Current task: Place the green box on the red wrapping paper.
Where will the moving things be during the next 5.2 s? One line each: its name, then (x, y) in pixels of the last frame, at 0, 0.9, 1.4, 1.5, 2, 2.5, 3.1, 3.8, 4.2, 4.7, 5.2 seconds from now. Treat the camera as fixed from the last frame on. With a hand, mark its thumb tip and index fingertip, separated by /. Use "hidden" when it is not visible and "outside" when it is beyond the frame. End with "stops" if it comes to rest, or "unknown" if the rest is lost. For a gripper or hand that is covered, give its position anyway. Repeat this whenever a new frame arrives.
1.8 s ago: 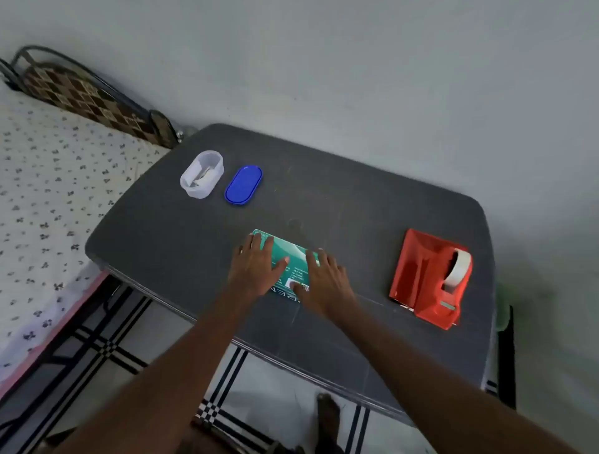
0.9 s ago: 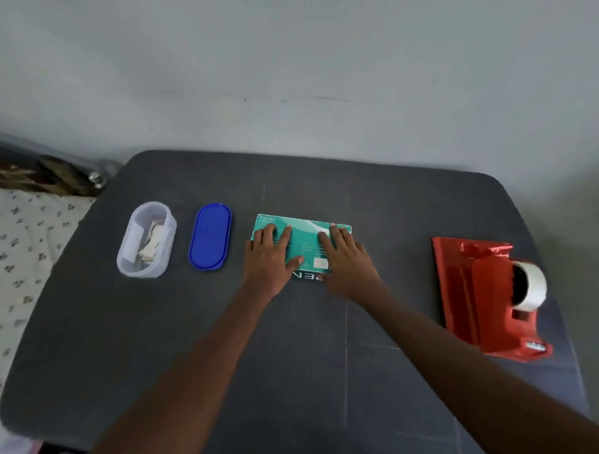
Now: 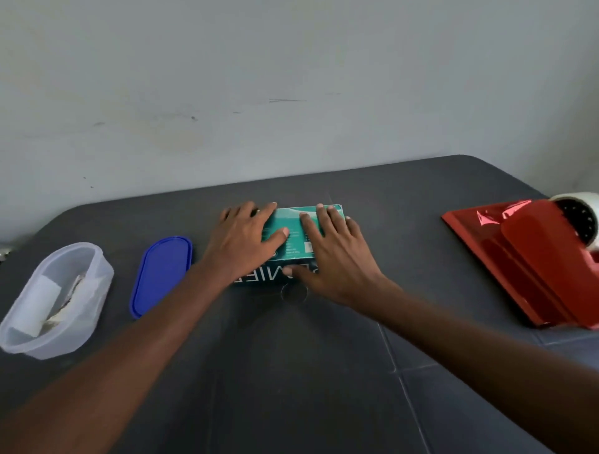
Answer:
green Premier box: (285, 242) (232, 437) outside outside outside outside stops
red and silver wrapping paper: (505, 262) (505, 262) (505, 262) (505, 262) (505, 262) (505, 262) (511, 264) (464, 279) (381, 309) (374, 325) (375, 333)
red tape dispenser: (560, 257) (560, 257) (560, 257) (560, 257) (560, 257) (560, 257) (569, 264) (552, 279) (490, 289) (475, 307) (485, 312)
left hand: (284, 227)/(271, 201) (247, 377)/(213, 346) outside outside outside/(35, 420) (474, 304)/(432, 308) (514, 278)/(500, 294) (423, 295)/(426, 305) (328, 329)/(324, 340) (338, 333)/(301, 340) (368, 342)/(365, 343)
right hand: (283, 263)/(307, 211) (285, 414)/(278, 361) outside/(92, 451) outside (179, 444)/(219, 379) (563, 325)/(591, 297) outside (577, 316)/outside (504, 328)/(548, 301) (477, 351)/(529, 323) (454, 352)/(464, 348)

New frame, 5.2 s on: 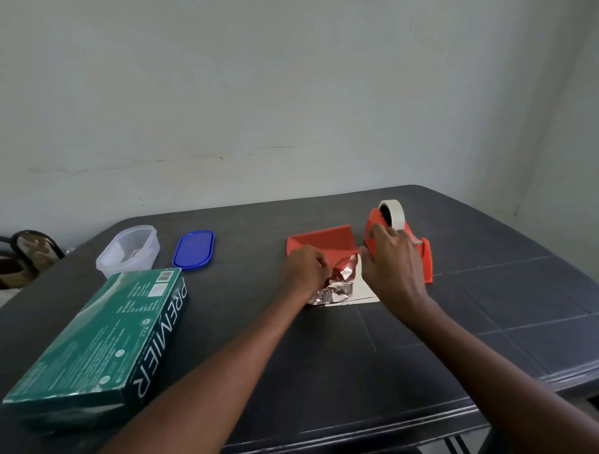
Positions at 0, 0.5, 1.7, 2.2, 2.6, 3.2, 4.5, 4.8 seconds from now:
red and silver wrapping paper: (332, 264) (300, 250) (295, 251) (277, 264) (283, 270) (295, 283) (289, 287) (289, 287)
left hand: (328, 270)/(326, 271) (239, 235)/(245, 230) (296, 266)/(290, 214) (277, 258)/(257, 234) (295, 264)/(274, 251) (296, 265)/(273, 246) (282, 273)/(260, 253) (282, 272)/(259, 252)
right hand: (367, 248)/(372, 245) (320, 275)/(326, 270) (330, 222)/(313, 204) (307, 280)/(306, 270) (308, 265)/(312, 259) (305, 265)/(315, 258) (306, 270)/(313, 249) (306, 274)/(313, 253)

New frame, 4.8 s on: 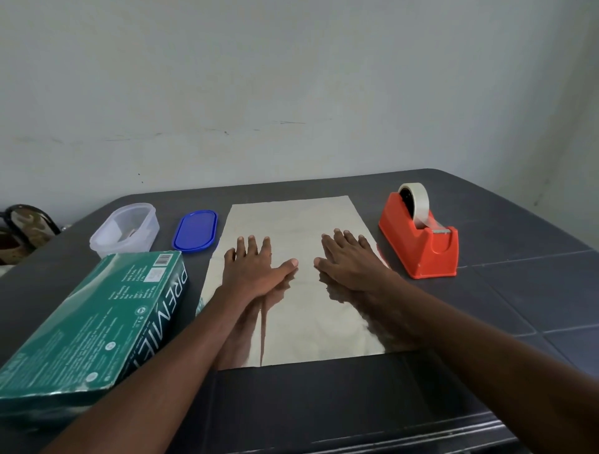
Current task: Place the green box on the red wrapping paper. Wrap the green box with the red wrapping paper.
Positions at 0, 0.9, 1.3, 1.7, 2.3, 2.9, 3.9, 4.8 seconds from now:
green Premier box: (98, 323) (126, 326) (158, 278) (257, 222) (302, 221) (299, 232) stops
left hand: (292, 258)/(267, 235) (160, 289)/(106, 265) (204, 273)/(149, 216) (272, 228)/(232, 189) (277, 217)/(265, 211) (276, 219)/(244, 206) (269, 196)/(260, 190) (270, 194)/(268, 186)
right hand: (318, 261)/(325, 239) (160, 269)/(176, 277) (205, 218)/(210, 235) (308, 185)/(308, 195) (350, 205)/(352, 222) (338, 216)/(347, 234) (275, 243)/(293, 206) (273, 249)/(290, 203)

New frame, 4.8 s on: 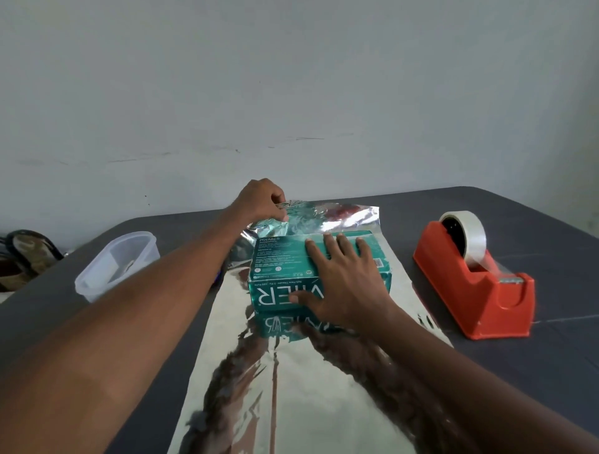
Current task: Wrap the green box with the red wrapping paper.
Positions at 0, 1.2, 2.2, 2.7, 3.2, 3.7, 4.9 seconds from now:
green Premier box: (319, 270) (312, 269) (312, 285) (314, 292) (320, 295) stops
red and silver wrapping paper: (314, 328) (314, 344) (325, 357) (326, 362) (322, 366) (322, 366) (319, 371)
left hand: (284, 221)/(282, 212) (269, 221)/(272, 222) (277, 283)/(283, 252) (278, 290)/(278, 272) (298, 298)/(303, 276) (300, 301)/(303, 291) (291, 299)/(275, 302)
right hand: (288, 295)/(308, 235) (296, 295)/(311, 214) (345, 285)/(347, 259) (365, 289)/(360, 278) (359, 290)/(359, 289) (362, 293)/(364, 297) (356, 297)/(361, 299)

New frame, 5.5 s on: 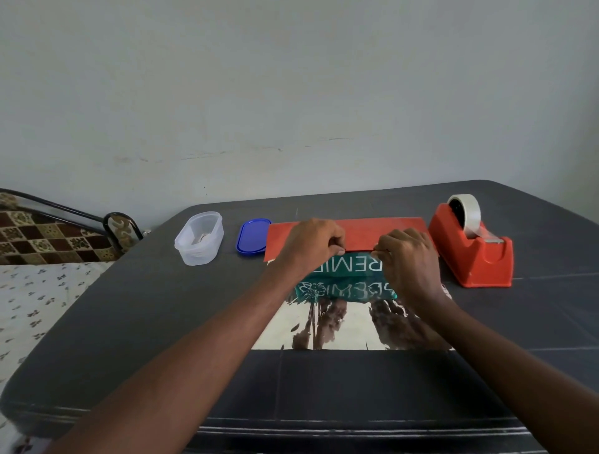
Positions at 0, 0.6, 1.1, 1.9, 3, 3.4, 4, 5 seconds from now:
piece of clear tape: hidden hidden hidden (496, 239) (405, 241) (350, 247) (354, 249) hidden
left hand: (344, 249)/(342, 248) (344, 248)/(340, 247) (343, 249)/(340, 251) (346, 245)/(344, 249) (349, 246)/(346, 247) (345, 247)/(344, 246) (350, 248)/(344, 248) (360, 253)/(346, 248)
right hand: (379, 253)/(382, 254) (428, 223)/(423, 232) (523, 239)/(528, 238) (495, 223)/(499, 227) (408, 243)/(410, 253) (355, 243)/(358, 254) (368, 253)/(369, 255) (378, 246)/(373, 241)

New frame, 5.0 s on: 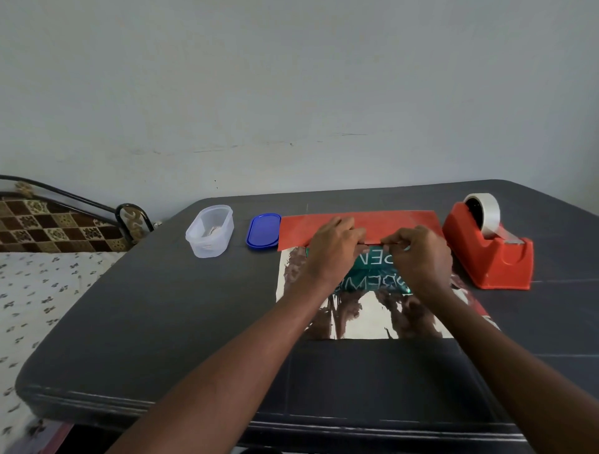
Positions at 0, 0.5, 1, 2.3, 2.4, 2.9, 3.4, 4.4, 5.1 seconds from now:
piece of clear tape: hidden hidden hidden (513, 251) (513, 251) (513, 256) (406, 240) (398, 245) (390, 246)
left hand: (372, 250)/(358, 245) (364, 250)/(360, 234) (479, 262)/(461, 205) (489, 274)/(488, 196) (488, 274)/(487, 197) (450, 241)/(449, 198) (378, 238)/(376, 235) (375, 243)/(375, 235) (373, 244)/(373, 239)
right hand: (392, 244)/(386, 239) (425, 238)/(411, 232) (522, 239)/(527, 244) (523, 258)/(518, 265) (524, 261)/(517, 266) (509, 256)/(510, 266) (402, 233)/(410, 234) (398, 240)/(424, 231) (386, 242)/(400, 227)

